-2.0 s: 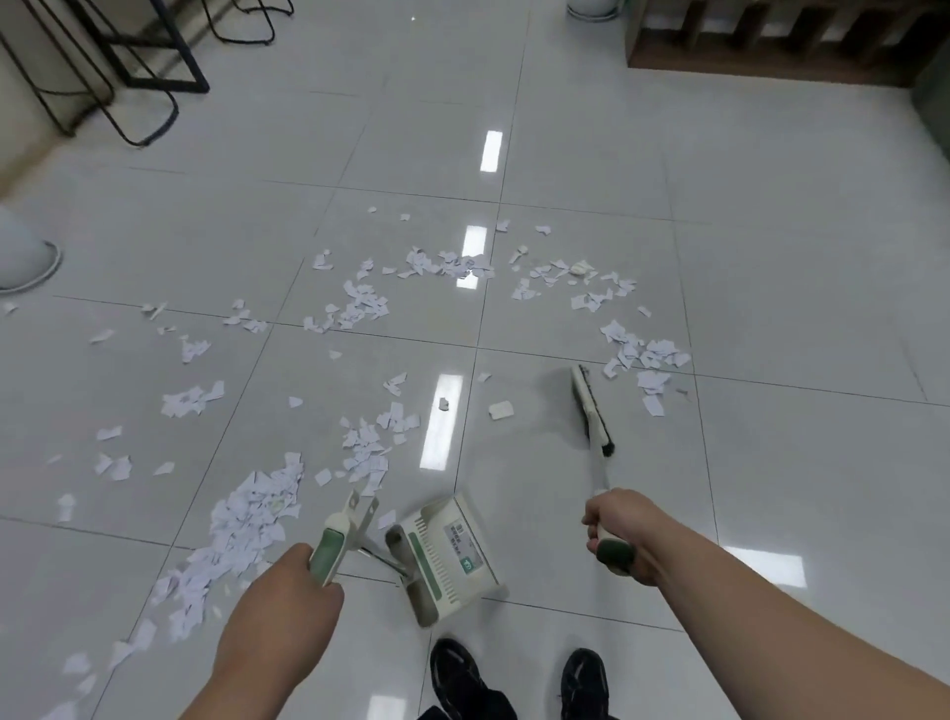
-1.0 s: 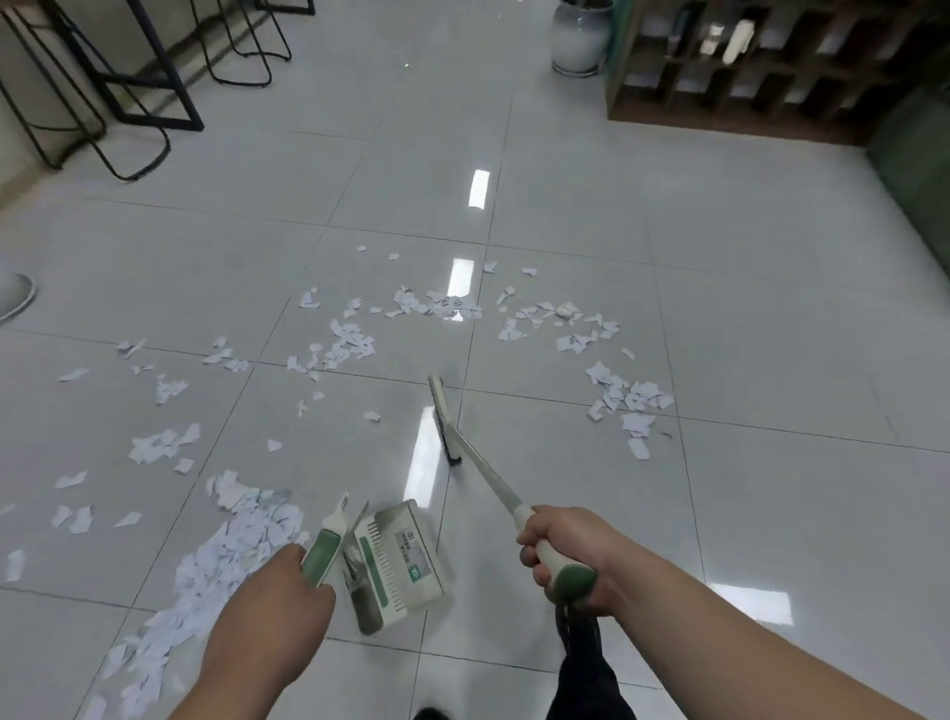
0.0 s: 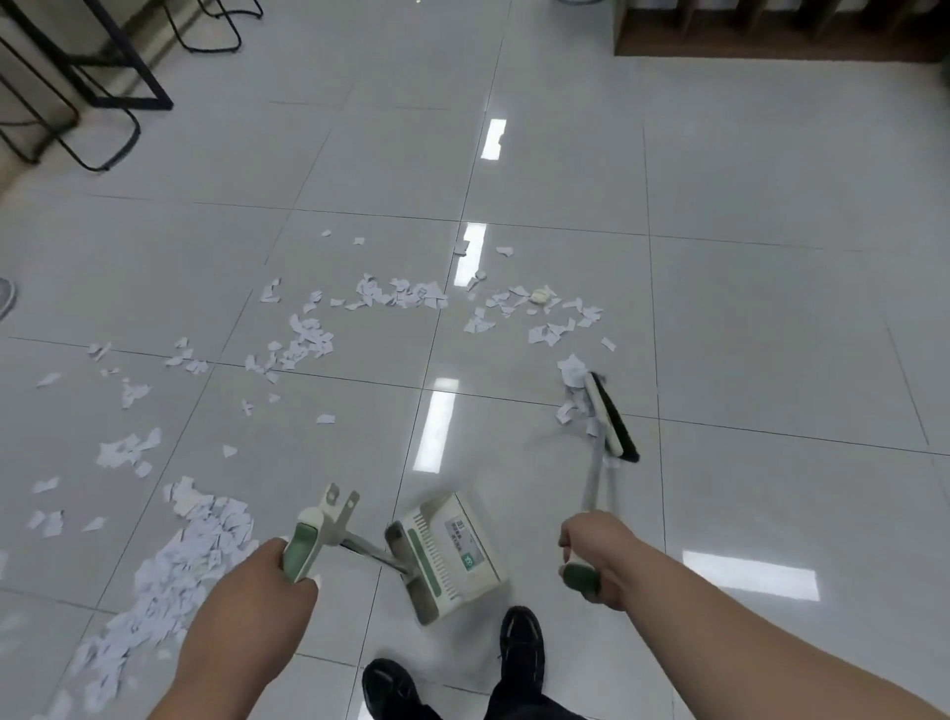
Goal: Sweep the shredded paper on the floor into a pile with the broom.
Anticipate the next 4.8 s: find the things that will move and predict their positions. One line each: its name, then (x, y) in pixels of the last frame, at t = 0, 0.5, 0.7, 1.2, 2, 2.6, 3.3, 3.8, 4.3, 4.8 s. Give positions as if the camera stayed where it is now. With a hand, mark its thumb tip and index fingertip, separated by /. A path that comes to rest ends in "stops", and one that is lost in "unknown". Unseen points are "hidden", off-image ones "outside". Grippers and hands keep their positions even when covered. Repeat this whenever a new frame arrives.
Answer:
white and green broom: (601, 445) (338, 458) (330, 454) (235, 496) (232, 439) (609, 273) (490, 251) (454, 221) (481, 201) (382, 261)
long-handled white and green dustpan: (435, 558) (324, 572) (267, 591) (109, 687) (106, 580) (423, 339) (445, 324) (415, 331) (347, 327) (311, 332)
shredded white paper: (193, 557) (113, 578) (166, 569) (166, 569) (166, 569) (166, 569) (314, 264) (262, 283) (262, 283) (221, 293)
left hand: (296, 582)/(290, 592) (182, 635)/(179, 640) (127, 661)/(123, 662) outside (19, 606)/(17, 609) (329, 351)/(329, 350) (370, 357)/(371, 354) (350, 373)/(351, 369) (276, 373)/(276, 373) (259, 370)/(260, 363)
right hand: (570, 550)/(564, 542) (382, 529)/(378, 518) (390, 530)/(382, 521) (232, 598)/(224, 593) (282, 523)/(282, 505) (619, 318)/(616, 315) (506, 315)/(498, 311) (499, 267)/(492, 265) (494, 233)/(493, 230) (413, 318)/(411, 318)

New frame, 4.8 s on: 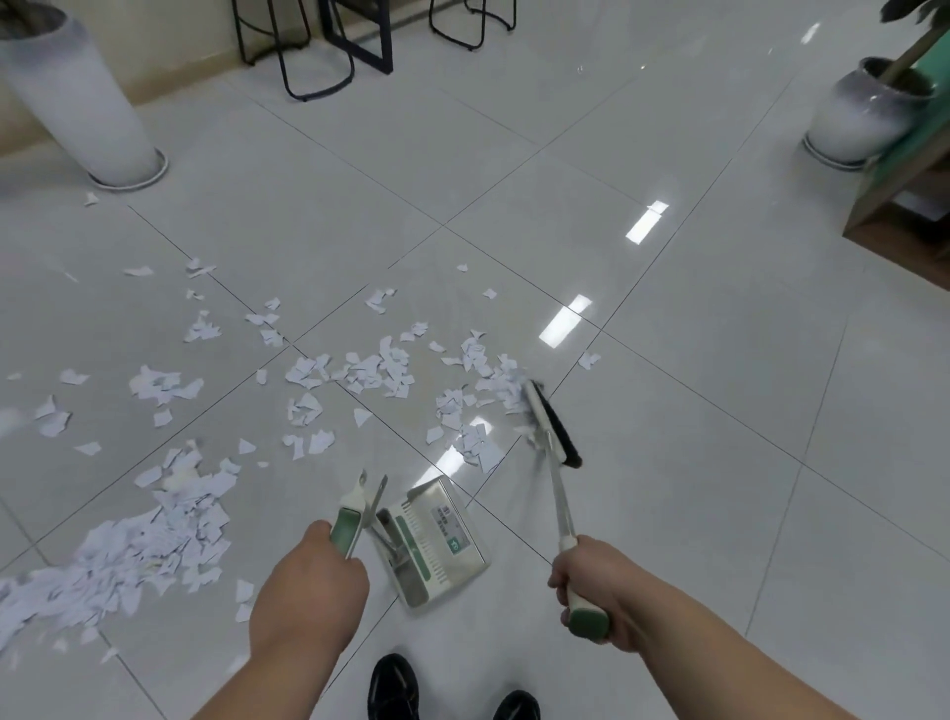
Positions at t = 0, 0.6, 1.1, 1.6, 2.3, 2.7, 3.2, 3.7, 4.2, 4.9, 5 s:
white and green broom: (554, 463) (543, 410) (583, 404) (448, 443) (545, 501) (395, 580) outside outside (112, 706) (313, 451) (333, 433)
long-handled white and green dustpan: (423, 543) (395, 537) (403, 533) (412, 550) (406, 581) (274, 719) outside outside outside (169, 676) (182, 658)
shredded white paper: (341, 393) (315, 397) (315, 397) (323, 418) (276, 476) (34, 627) outside (195, 509) stops
left hand: (331, 572)/(337, 565) (332, 557)/(335, 554) (332, 539)/(335, 538) (327, 552)/(333, 550) (337, 568)/(341, 565) outside outside unknown
right hand: (561, 586)/(554, 572) (591, 502)/(583, 490) (587, 463)/(585, 459) (519, 570)/(497, 551) (581, 636)/(579, 622) outside/(401, 709) outside outside (222, 603)/(245, 593) (392, 337)/(383, 373) (407, 320)/(401, 353)

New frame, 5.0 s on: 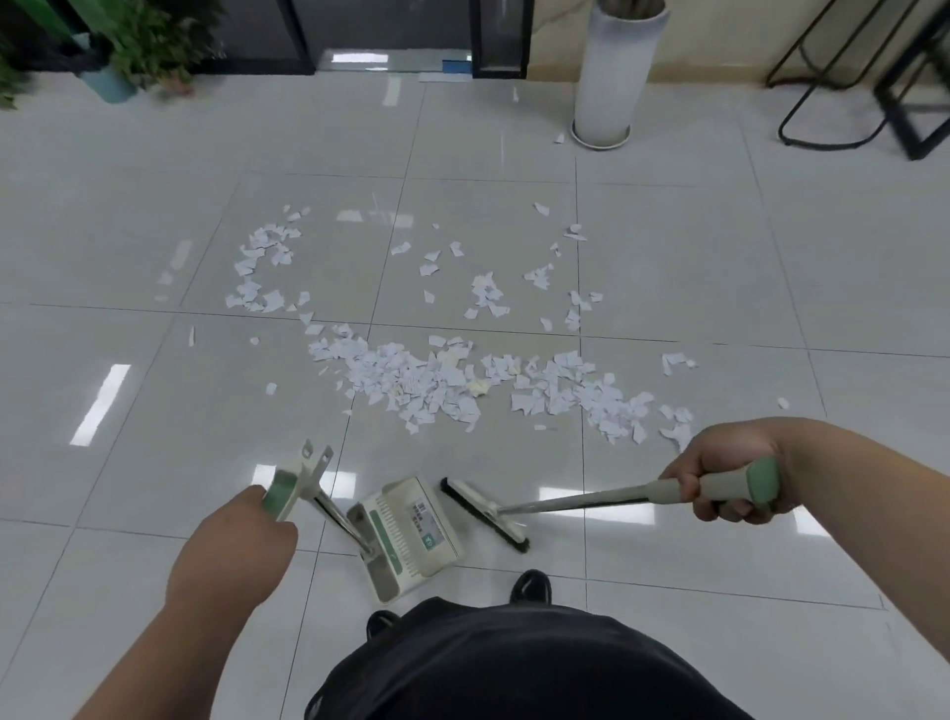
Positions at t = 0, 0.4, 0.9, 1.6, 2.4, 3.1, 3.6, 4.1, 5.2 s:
white and green broom: (564, 503) (648, 427) (814, 446) (653, 390) (651, 322) (943, 373) (748, 270) (691, 219) (529, 153)
long-handled white and green dustpan: (398, 537) (457, 502) (550, 432) (515, 336) (514, 301) (706, 318) (671, 298) (585, 268) (476, 202)
shredded white paper: (442, 380) (442, 380) (442, 380) (524, 305) (465, 369) (465, 369) (608, 265) (549, 229) (480, 158)
left hand: (270, 529)/(268, 532) (339, 485)/(340, 486) (462, 385)/(463, 384) (432, 275)/(426, 274) (451, 252)/(444, 250) (610, 265)/(604, 264) (579, 274)/(574, 273) (507, 259)/(504, 260) (424, 210)/(422, 210)
right hand: (696, 499)/(663, 503) (757, 500)/(744, 497) (851, 558)/(837, 547) (618, 471)/(615, 468) (657, 411)/(656, 412) (900, 421)/(903, 421) (757, 330)/(751, 322) (747, 282)/(735, 279) (578, 184)/(576, 186)

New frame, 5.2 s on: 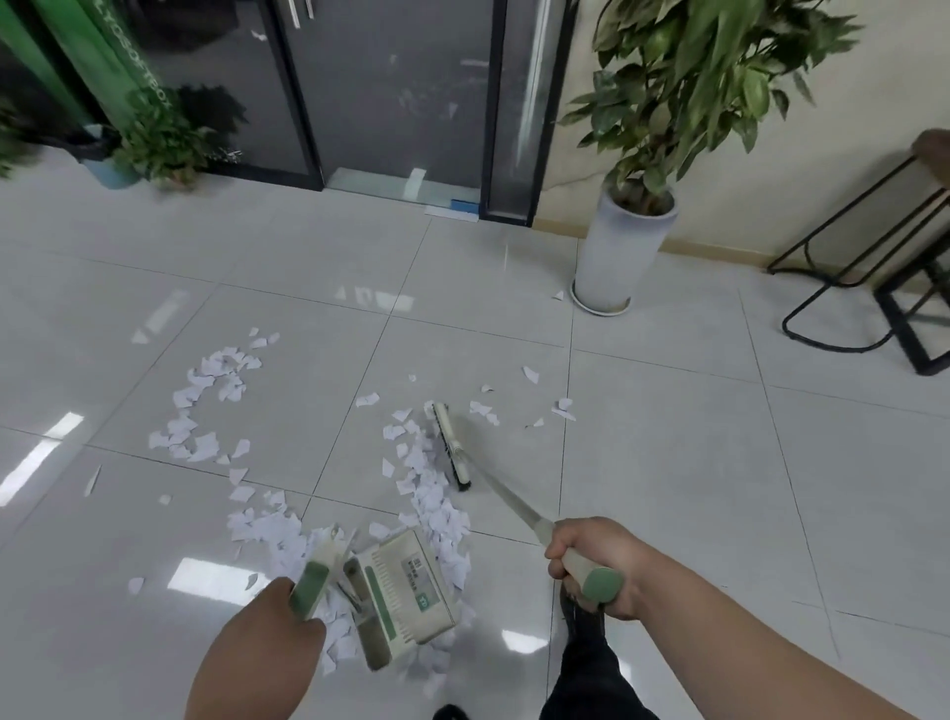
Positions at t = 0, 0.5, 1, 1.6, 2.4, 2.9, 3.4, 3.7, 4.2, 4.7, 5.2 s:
white and green broom: (493, 484) (641, 361) (600, 325) (549, 325) (601, 188) (567, 204) (494, 243) (485, 243) (441, 271) (369, 250) (332, 181)
long-handled white and green dustpan: (393, 597) (520, 455) (570, 385) (524, 391) (536, 282) (543, 273) (516, 300) (501, 332) (457, 346) (381, 313) (308, 243)
shredded white paper: (416, 512) (372, 504) stops
left hand: (304, 620)/(298, 627) (433, 475)/(433, 480) (492, 420)/(491, 418) (471, 415)/(470, 418) (494, 306)/(495, 306) (509, 302)/(508, 303) (496, 351)/(499, 354) (493, 375)/(496, 376) (457, 402)/(463, 406) (381, 358)/(383, 362) (296, 283)/(299, 282)
right hand: (554, 562)/(552, 553) (663, 413)/(662, 411) (605, 385)/(601, 382) (616, 354)/(603, 349) (625, 217)/(623, 215) (594, 234)/(590, 235) (552, 226)/(542, 236) (535, 236)/(527, 240) (479, 277)/(471, 283) (425, 238)/(417, 250) (373, 197)/(370, 200)

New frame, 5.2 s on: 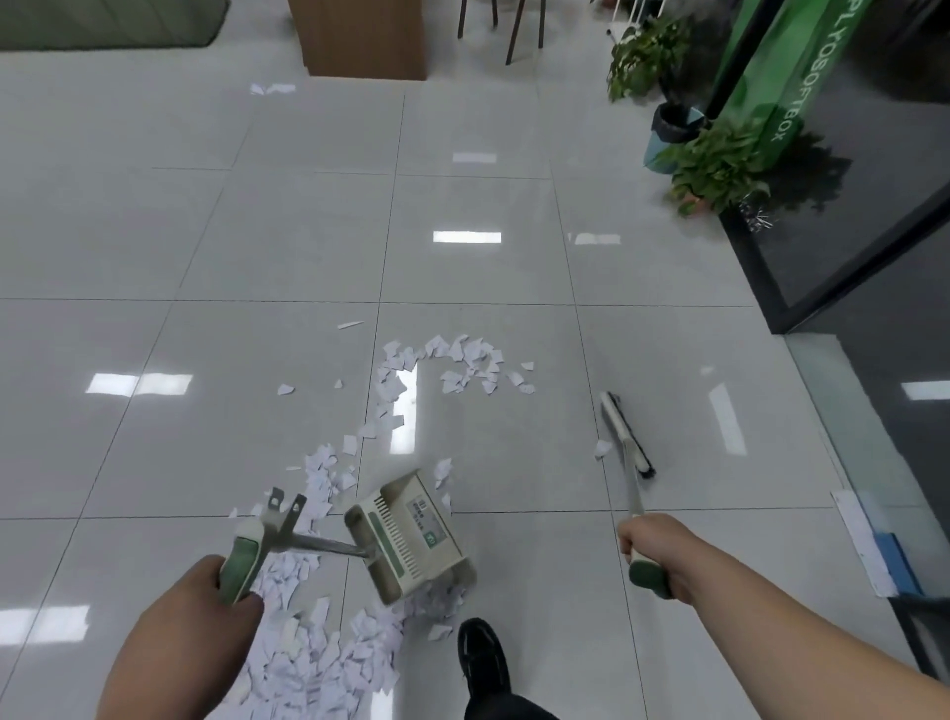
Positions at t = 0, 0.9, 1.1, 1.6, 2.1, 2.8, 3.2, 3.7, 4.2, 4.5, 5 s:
white and green broom: (628, 463) (461, 433) (506, 373) (517, 373) (375, 483) (450, 324) (411, 348) (305, 513) (256, 515) (320, 393) (383, 213)
long-handled white and green dustpan: (398, 537) (326, 551) (332, 528) (360, 531) (296, 572) (292, 537) (307, 528) (248, 583) (104, 705) (109, 579) (237, 365)
shredded white paper: (319, 631) (319, 631) (319, 631) (301, 594) (285, 613) (258, 557) (266, 536) (202, 643) (330, 638) stops
left hand: (242, 600)/(230, 613) (198, 618)/(186, 633) (206, 610)/(196, 622) (204, 638)/(193, 649) (152, 687)/(138, 708) (163, 665)/(155, 682) (173, 660)/(165, 673) outside outside outside (137, 459)/(131, 464)
right hand: (630, 552)/(626, 544) (530, 503)/(518, 497) (552, 444)/(546, 439) (540, 442)/(536, 436) (468, 559)/(460, 547) (481, 366)/(477, 363) (442, 413)/(439, 409) (401, 577)/(390, 565) (372, 581)/(369, 566) (404, 443)/(405, 439) (415, 238)/(412, 235)

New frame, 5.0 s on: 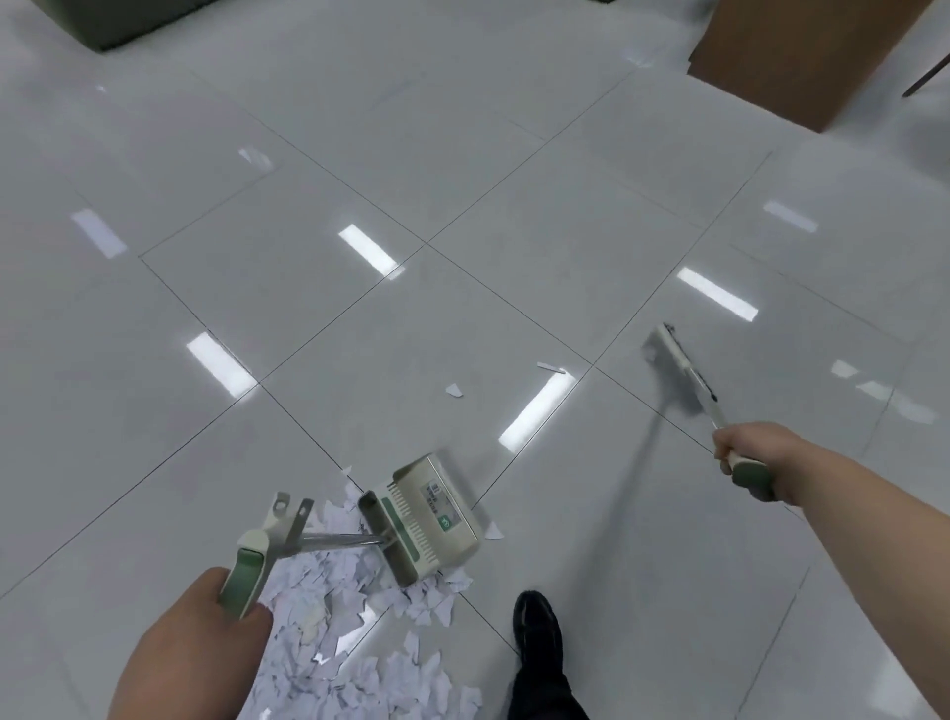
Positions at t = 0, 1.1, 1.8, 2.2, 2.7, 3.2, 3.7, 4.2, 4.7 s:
white and green broom: (702, 395) outside outside outside outside outside outside outside outside
long-handled white and green dustpan: (413, 521) outside outside outside outside outside outside outside outside
shredded white paper: (341, 631) outside outside outside (322, 631) (322, 631) outside outside outside
left hand: (247, 610)/(235, 623) outside outside outside outside unknown
right hand: (723, 461)/(723, 455) outside outside outside outside outside outside outside outside

